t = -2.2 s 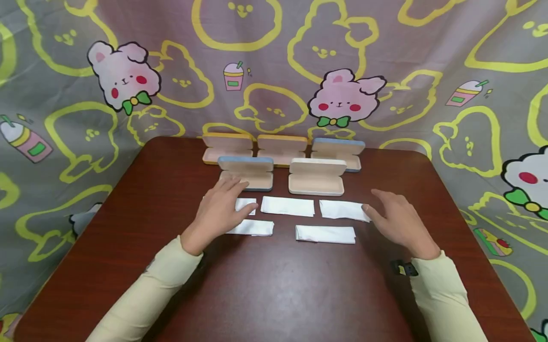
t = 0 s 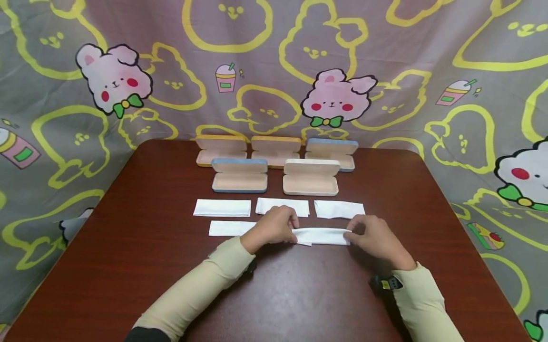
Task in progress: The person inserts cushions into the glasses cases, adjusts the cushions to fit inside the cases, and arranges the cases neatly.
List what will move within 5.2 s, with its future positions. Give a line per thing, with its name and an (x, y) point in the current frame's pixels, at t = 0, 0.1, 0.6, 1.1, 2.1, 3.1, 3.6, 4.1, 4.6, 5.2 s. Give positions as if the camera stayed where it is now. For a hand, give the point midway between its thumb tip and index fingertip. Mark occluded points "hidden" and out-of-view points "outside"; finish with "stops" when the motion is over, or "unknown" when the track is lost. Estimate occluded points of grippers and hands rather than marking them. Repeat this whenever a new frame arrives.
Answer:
folded white cloth: (321, 237) (322, 236) (321, 222) (318, 197) (312, 185) stops
left hand: (296, 236) (297, 237) (296, 222) (295, 197) (289, 182) (288, 185) (288, 185) (287, 185) (277, 173) (284, 170)
right hand: (347, 235) (348, 234) (348, 221) (343, 197) (335, 183) (334, 184) (334, 184) (335, 183) (344, 180) (342, 173)

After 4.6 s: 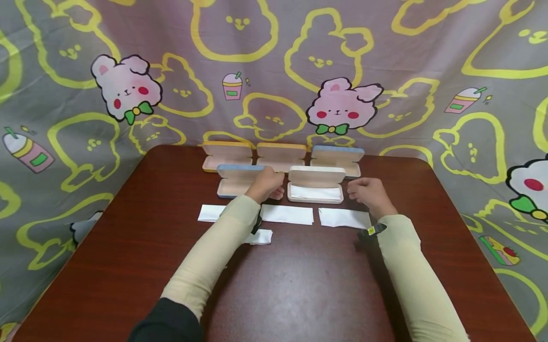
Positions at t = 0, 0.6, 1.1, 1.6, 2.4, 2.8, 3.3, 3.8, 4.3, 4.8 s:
left hand: (281, 179) (289, 176) (290, 175) (290, 177) (291, 180) (291, 182) (291, 184) (292, 186) (292, 189) (292, 191)

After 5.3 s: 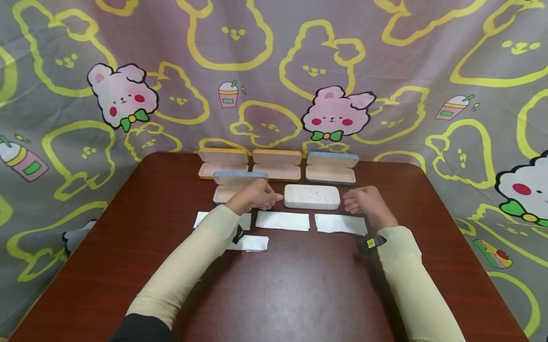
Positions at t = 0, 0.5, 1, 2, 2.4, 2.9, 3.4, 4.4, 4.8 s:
folded white cloth: (248, 243) (248, 243) (248, 243) (248, 243) (232, 245) (229, 244) (231, 242) (232, 241) (230, 235)
left hand: (280, 200) (275, 208) (269, 216) (235, 234) (224, 238) (219, 239) (217, 241) (217, 241) (217, 233)
right hand: (346, 196) (331, 199) (312, 206) (278, 227) (265, 236) (260, 238) (262, 243) (265, 241) (265, 233)

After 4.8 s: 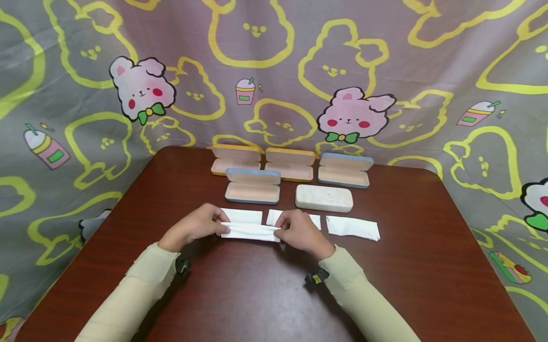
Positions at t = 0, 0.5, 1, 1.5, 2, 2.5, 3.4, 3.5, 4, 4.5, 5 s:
folded white cloth: (250, 232) (251, 221) (250, 210) (250, 200) (250, 194) stops
left hand: (229, 230) (229, 219) (228, 207) (228, 197) (228, 190) (228, 189) (229, 188) (229, 188) (230, 189) (228, 189) (223, 177)
right hand: (276, 232) (277, 221) (277, 209) (276, 201) (275, 194) (273, 191) (275, 195) (275, 194) (276, 194) (278, 193) (283, 178)

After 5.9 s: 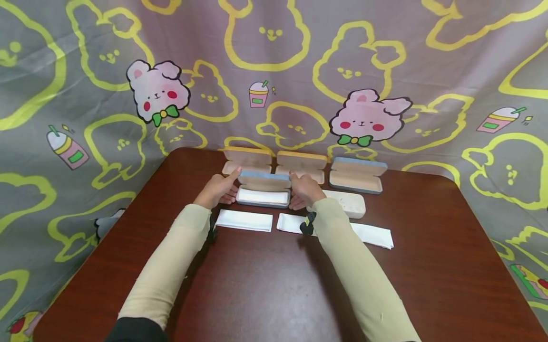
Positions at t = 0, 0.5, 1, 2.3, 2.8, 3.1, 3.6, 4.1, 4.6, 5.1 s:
folded white cloth: (245, 220) (245, 220) (245, 220) (245, 220) (245, 220) (245, 220) (244, 220) (244, 220) (245, 214) (244, 205)
left hand: (239, 180) (238, 182) (238, 185) (235, 194) (230, 202) (227, 210) (225, 213) (224, 212) (225, 210) (225, 199)
right hand: (291, 182) (290, 185) (290, 187) (291, 195) (287, 203) (279, 210) (275, 217) (271, 218) (269, 212) (268, 203)

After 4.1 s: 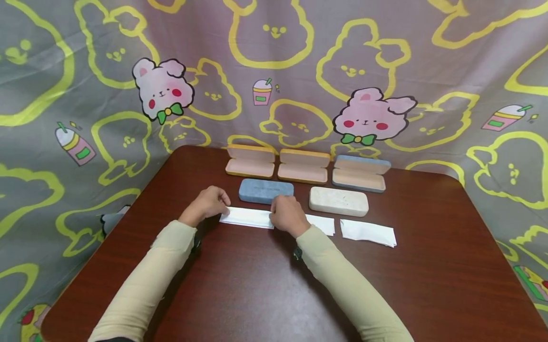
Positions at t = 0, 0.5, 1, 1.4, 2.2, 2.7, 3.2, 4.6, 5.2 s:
folded white cloth: (247, 218) (249, 212) (247, 203) (247, 191) (249, 172) stops
left hand: (228, 210) (228, 207) (228, 197) (227, 184) (228, 164) stops
right hand: (274, 216) (272, 210) (272, 201) (270, 189) (269, 169) (270, 164) stops

